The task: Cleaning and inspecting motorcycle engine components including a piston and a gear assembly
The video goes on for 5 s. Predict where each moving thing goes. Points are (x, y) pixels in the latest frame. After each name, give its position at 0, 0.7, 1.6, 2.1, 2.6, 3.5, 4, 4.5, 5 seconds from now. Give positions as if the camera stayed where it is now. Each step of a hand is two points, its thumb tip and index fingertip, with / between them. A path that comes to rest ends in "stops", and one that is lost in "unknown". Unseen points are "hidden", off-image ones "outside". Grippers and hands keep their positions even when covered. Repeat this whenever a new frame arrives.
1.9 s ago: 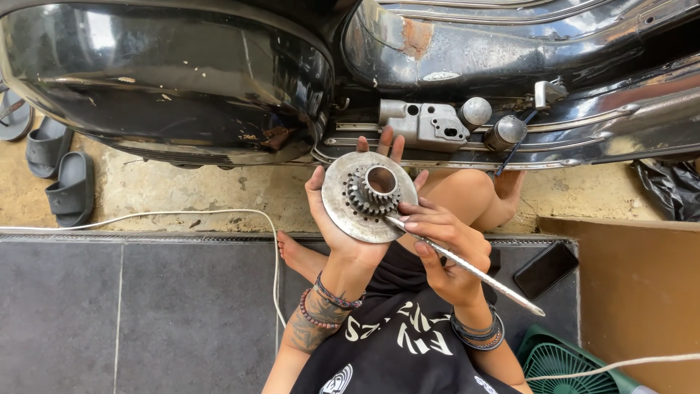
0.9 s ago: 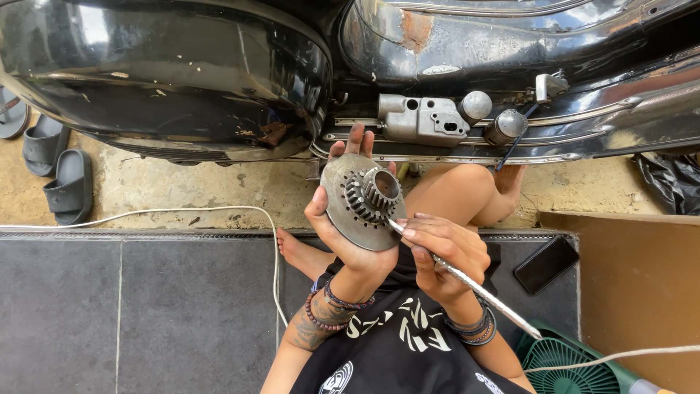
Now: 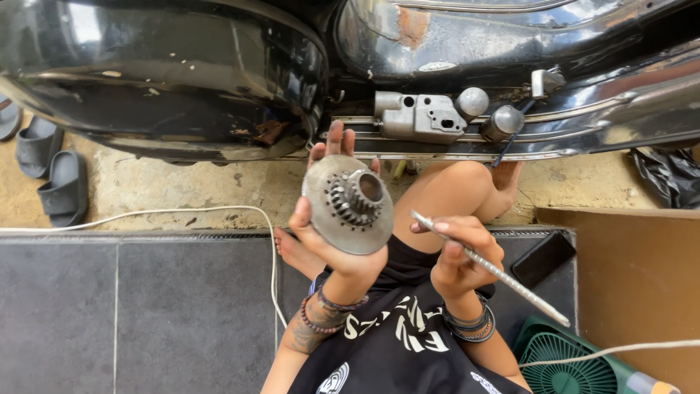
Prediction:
round metal clutch plate with gear: (348, 204) (312, 200) (336, 186) (335, 188) (345, 184) (328, 187) (344, 210) (351, 223) (361, 214)
long thin metal tool: (490, 267) (536, 144) (515, 132) stops
blue-handled wire brush: (512, 134) (512, 134) (511, 139) (521, 152) (426, 177) (388, 192) (417, 162) (424, 157) (442, 162)
left hand: (302, 201)/(322, 150) (264, 186)/(295, 153) (295, 166)/(326, 138) (291, 167)/(332, 134) (310, 175)/(326, 128) (353, 230)/(304, 127) (352, 254)/(350, 178) (357, 259)/(370, 174) (350, 246)/(378, 156)
right hand: (456, 242)/(443, 227) (519, 154)/(532, 177) (499, 139)/(513, 150) (519, 139)/(519, 142) (426, 187)/(421, 165) (408, 197)/(398, 185) (426, 182)/(414, 175) (402, 189)/(411, 181) (416, 193)/(429, 186)

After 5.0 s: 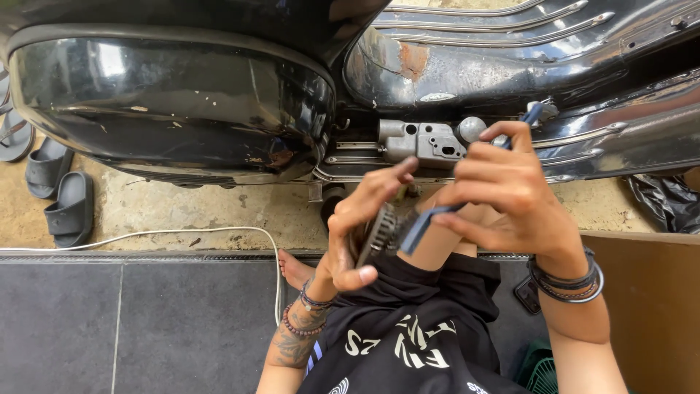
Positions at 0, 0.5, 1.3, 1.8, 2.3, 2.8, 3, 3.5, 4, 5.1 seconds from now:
round metal clutch plate with gear: (378, 233) (355, 195) (352, 192) (364, 192) (351, 189) (333, 184) (342, 191) (354, 201) (358, 209) (390, 204)
blue-handled wire brush: (465, 188) (428, 201) (401, 223) (429, 215) (449, 194) (387, 190) (393, 188) (414, 191) (415, 192) (570, 289)
left hand: (369, 263)/(394, 178) (325, 186)/(320, 145) (312, 179)/(336, 134) (325, 164)/(390, 138) (315, 202)/(357, 124) (316, 210)/(338, 128) (315, 212)/(340, 136) (329, 216)/(363, 149) (329, 205)/(361, 155) (353, 192)/(386, 152)
right hand: (428, 213)/(440, 207) (414, 212)/(415, 210) (379, 221)/(384, 220) (400, 221)/(407, 216) (440, 196)/(440, 170) (385, 185)/(376, 175) (388, 183)/(379, 171) (388, 187)/(383, 179) (385, 193)/(380, 189) (560, 287)/(563, 291)

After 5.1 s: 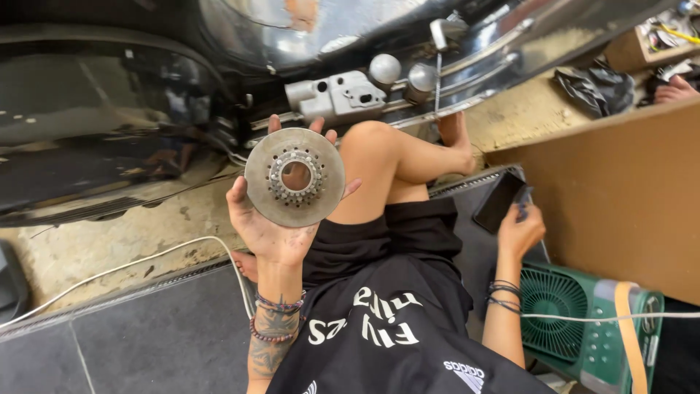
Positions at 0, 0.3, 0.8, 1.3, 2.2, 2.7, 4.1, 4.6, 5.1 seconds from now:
round metal clutch plate with gear: (295, 177) (363, 204) (399, 221) (366, 251) (329, 259) (320, 176) (354, 96) (349, 98) (349, 101)
blue-handled wire brush: (523, 204) (491, 226) (467, 218) (441, 236) (427, 219) (484, 147) (404, 65) (415, 38) (408, 39)
left hand: (242, 177)/(275, 121) (318, 202)/(344, 142) (373, 226)/(371, 170) (348, 260)/(334, 204) (322, 292)/(327, 185) (301, 193)/(335, 88) (309, 67)/(377, 52) (308, 71)/(369, 55) (331, 84)/(364, 53)
right hand: (514, 204)/(518, 207) (488, 227)/(496, 223) (462, 217)/(467, 228) (429, 254)/(443, 223) (414, 228)/(409, 209) (474, 146)/(467, 131) (358, 108)/(370, 82) (368, 83)/(380, 60) (376, 59)/(392, 41)

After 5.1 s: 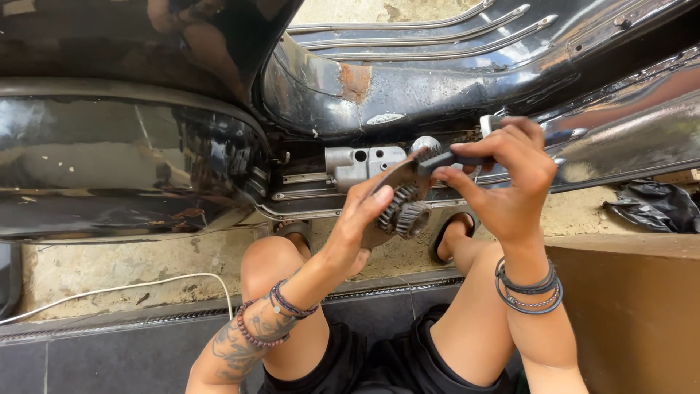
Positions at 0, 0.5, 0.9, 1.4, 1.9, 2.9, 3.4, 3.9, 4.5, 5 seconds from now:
round metal clutch plate with gear: (396, 205) (360, 173) (378, 183) (371, 186) (385, 188) (378, 186) (414, 188) (429, 157) (429, 163) (430, 154)
blue-handled wire brush: (470, 156) (454, 204) (457, 208) (437, 215) (431, 230) (442, 213) (461, 195) (473, 170) (476, 174) (476, 165)
left hand: (382, 189)/(419, 157) (315, 147)/(356, 114) (336, 160)/(388, 122) (339, 179)/(379, 126) (353, 183)/(395, 129) (350, 172)/(382, 130) (387, 166)/(396, 132) (530, 279)/(541, 242) (441, 251)/(452, 237) (435, 276)/(449, 269)
right hand: (432, 169)/(452, 154) (411, 208)/(425, 204) (423, 219)/(446, 209) (405, 225)/(431, 224) (400, 240)/(423, 238) (417, 218)/(438, 217) (446, 193)/(454, 202) (459, 152)/(463, 171) (458, 153)/(461, 172) (462, 144)/(464, 164)

